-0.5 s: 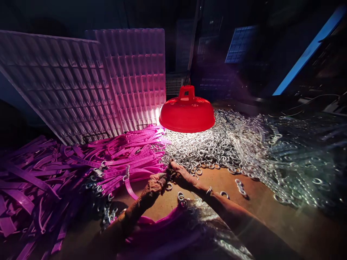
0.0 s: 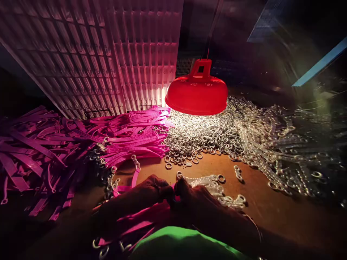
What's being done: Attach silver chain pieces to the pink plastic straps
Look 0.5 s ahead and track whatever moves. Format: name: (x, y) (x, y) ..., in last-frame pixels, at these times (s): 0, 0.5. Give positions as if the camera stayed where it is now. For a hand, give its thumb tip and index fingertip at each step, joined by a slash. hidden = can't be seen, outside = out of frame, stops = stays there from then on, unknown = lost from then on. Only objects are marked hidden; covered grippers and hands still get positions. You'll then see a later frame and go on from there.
pink plastic strap: (134, 182) (133, 208)
silver chain piece: (178, 181) (178, 205)
left hand: (176, 189)/(167, 202) (178, 214)/(177, 225)
right hand: (180, 211)/(176, 196) (177, 224)/(175, 223)

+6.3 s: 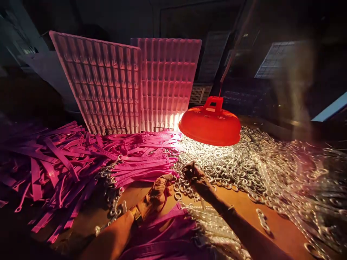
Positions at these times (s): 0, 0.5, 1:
pink plastic strap: (168, 195) (166, 202) (159, 210)
right hand: (185, 168)/(187, 172) (182, 178)/(185, 183) (177, 184)/(178, 184)

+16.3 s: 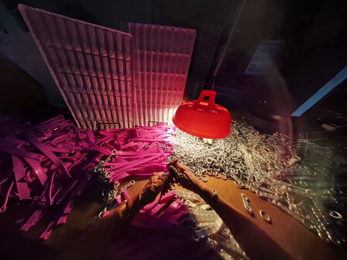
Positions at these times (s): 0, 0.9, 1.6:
silver chain piece: (171, 169) (183, 234) (183, 235)
right hand: (170, 169)/(172, 173) (179, 256)/(176, 253) (179, 249)/(180, 254)

